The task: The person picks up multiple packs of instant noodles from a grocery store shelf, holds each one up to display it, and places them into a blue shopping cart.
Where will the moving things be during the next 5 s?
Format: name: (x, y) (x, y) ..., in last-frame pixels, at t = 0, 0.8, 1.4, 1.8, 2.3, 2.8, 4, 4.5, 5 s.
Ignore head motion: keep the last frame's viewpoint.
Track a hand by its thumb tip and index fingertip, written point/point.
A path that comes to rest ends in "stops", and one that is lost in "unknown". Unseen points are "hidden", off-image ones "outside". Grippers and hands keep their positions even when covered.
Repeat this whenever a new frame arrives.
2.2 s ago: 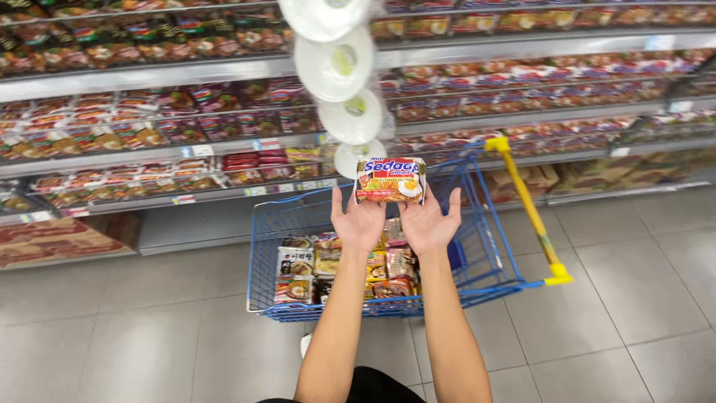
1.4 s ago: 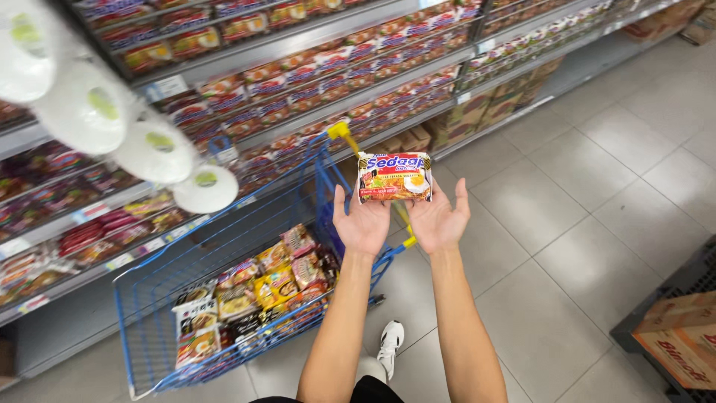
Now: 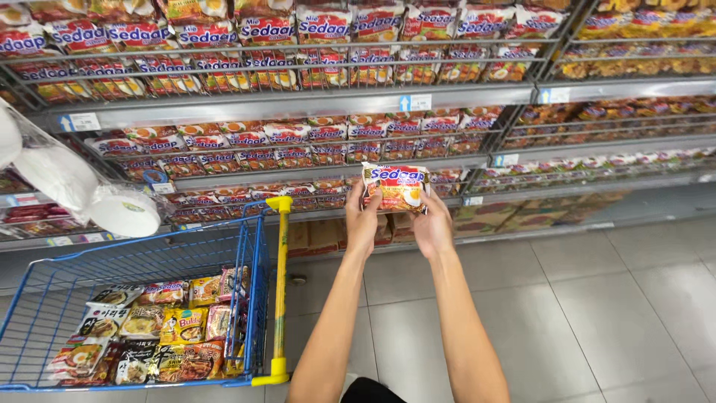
Mie Sedaap noodle pack: (395, 187) (402, 47) (395, 12) (392, 10) (393, 14) (397, 5) (396, 14) hidden hidden
left hand: (380, 192)/(366, 177) (380, 62)/(371, 47) (374, 27)/(366, 23) (371, 34)/(368, 34) (369, 40)/(372, 41) (375, 20)/(375, 7) (348, 122)/(332, 96) (238, 287)/(214, 261) outside
right hand: (420, 190)/(419, 178) (411, 71)/(424, 49) (409, 30)/(419, 13) (411, 29)/(419, 15) (406, 23)/(415, 22) (408, 10)/outside (387, 103)/(382, 75) (290, 208)/(262, 204) (118, 332)/(94, 339)

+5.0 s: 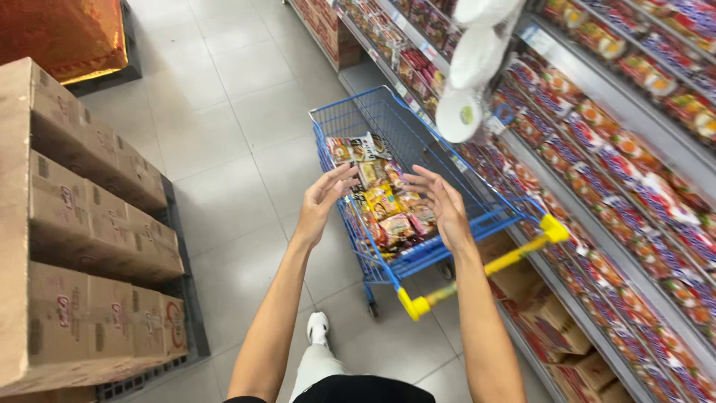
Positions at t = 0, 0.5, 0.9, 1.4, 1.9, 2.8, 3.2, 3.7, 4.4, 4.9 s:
Mie Sedaap noodle pack: (401, 176) (401, 176) (401, 176) (401, 176) (401, 176) (409, 142) (408, 107) (435, 106) (493, 211) (602, 274)
left hand: (341, 181)/(348, 161) (305, 87)/(319, 79) (351, 80)/(361, 81) (386, 137)/(388, 143) (405, 154)/(400, 161) (401, 132)/(403, 134) (396, 97)/(402, 99) (425, 94)/(435, 98) (477, 193)/(495, 199) (565, 260)/(594, 253)
right hand: (436, 179)/(415, 165) (394, 105)/(380, 101) (406, 98)/(396, 101) (418, 141)/(409, 154) (419, 179)/(413, 188) (409, 156)/(417, 158) (419, 118)/(420, 118) (449, 137)/(453, 129) (506, 284)/(516, 240) (578, 317)/(632, 314)

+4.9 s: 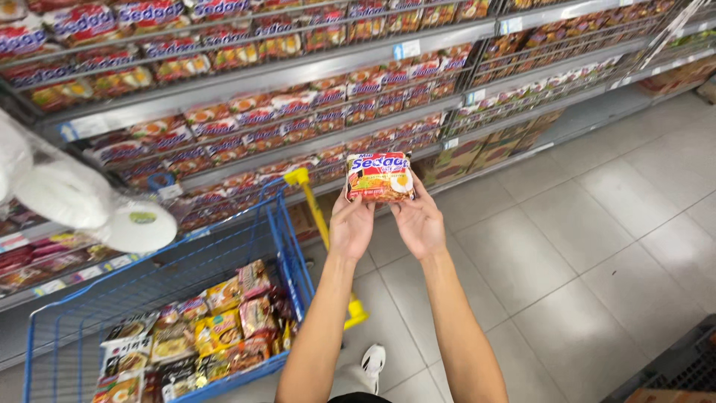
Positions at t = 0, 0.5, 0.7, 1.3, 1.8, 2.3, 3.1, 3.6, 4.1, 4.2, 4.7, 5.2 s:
Mie Sedaap noodle pack: (379, 177) (410, 116) (416, 98) (402, 55) outside outside outside outside outside outside hidden hidden
left hand: (361, 195)/(357, 174) (403, 134)/(384, 118) (414, 112)/(390, 97) (401, 74)/(376, 66) (374, 7)/outside outside outside outside (347, 2)/outside (348, 27)/(342, 12) (308, 193)/(280, 182) (201, 386)/(162, 381)
right hand: (408, 202)/(405, 169) (428, 134)/(431, 112) (434, 115)/(435, 95) (419, 70)/(419, 47) (389, 11)/outside outside outside outside outside (367, 8)/outside (325, 128)/(299, 144) (216, 256)/(193, 285)

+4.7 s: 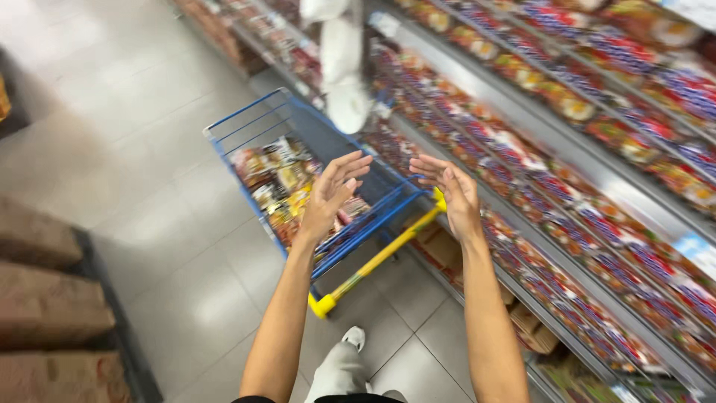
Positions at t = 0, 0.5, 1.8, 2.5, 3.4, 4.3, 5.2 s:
Mie Sedaap noodle pack: (322, 178) (322, 178) (322, 178) (322, 178) (331, 179) (299, 131) (285, 88)
left hand: (356, 179)/(360, 152) (188, 171)/(192, 148) (274, 117)/(280, 123) (319, 176)/(322, 180) (325, 177)/(326, 174) (287, 119)/(292, 123) (275, 77)/(289, 78)
right hand: (447, 168)/(421, 155) (282, 137)/(265, 137) (310, 125)/(306, 137) (334, 167)/(334, 180) (334, 184)/(339, 187) (311, 142)/(310, 143) (296, 104)/(300, 102)

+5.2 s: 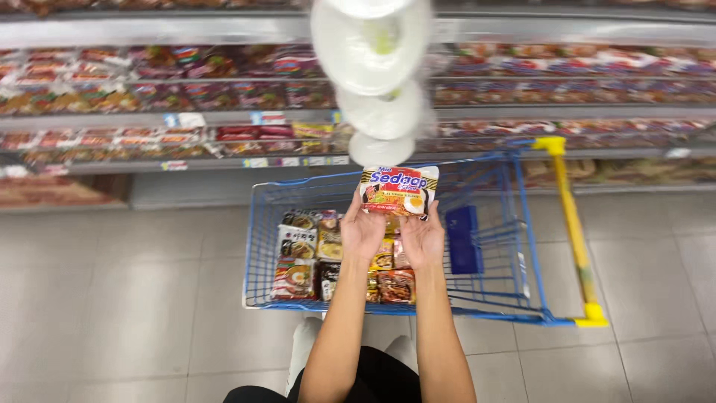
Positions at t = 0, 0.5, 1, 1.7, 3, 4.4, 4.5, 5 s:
Mie Sedaap noodle pack: (397, 191) (567, 253) (711, 283) outside outside outside stops
left hand: (361, 191)/(366, 177) (537, 259)/(528, 225) (675, 290)/(653, 245) outside outside outside outside outside
right hand: (436, 197)/(421, 189) (612, 276)/(603, 254) outside outside outside outside outside outside

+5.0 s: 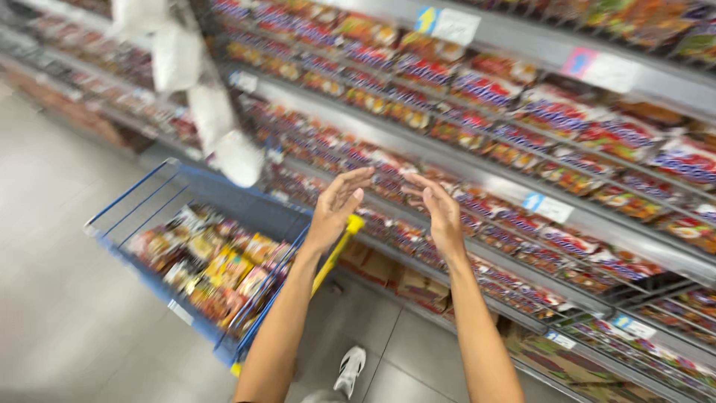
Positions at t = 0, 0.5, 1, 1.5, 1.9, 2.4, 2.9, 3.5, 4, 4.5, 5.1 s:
white Mie Sedaap noodle pack: (241, 237) (241, 237) (241, 237) (241, 237) (241, 237) (241, 237) (241, 237) (248, 233) (243, 223) (220, 208) (175, 180)
left hand: (364, 190)/(367, 168) (193, 294)/(197, 263) (20, 299)/(30, 272) (1, 234)/(20, 216) (79, 190)/(97, 183) (166, 194)/(178, 198) (227, 218)/(232, 225) (247, 236)/(247, 237) (240, 225)/(241, 221) (214, 204)/(212, 204) (151, 165)/(170, 175)
right hand: (424, 189)/(411, 174) (290, 240)/(268, 234) (131, 233)/(117, 233) (94, 196)/(91, 202) (156, 181)/(155, 190) (218, 199)/(217, 209) (250, 227)/(252, 233) (250, 230)/(258, 233) (246, 230)/(253, 230) (228, 216)/(240, 213) (194, 192)/(200, 195)

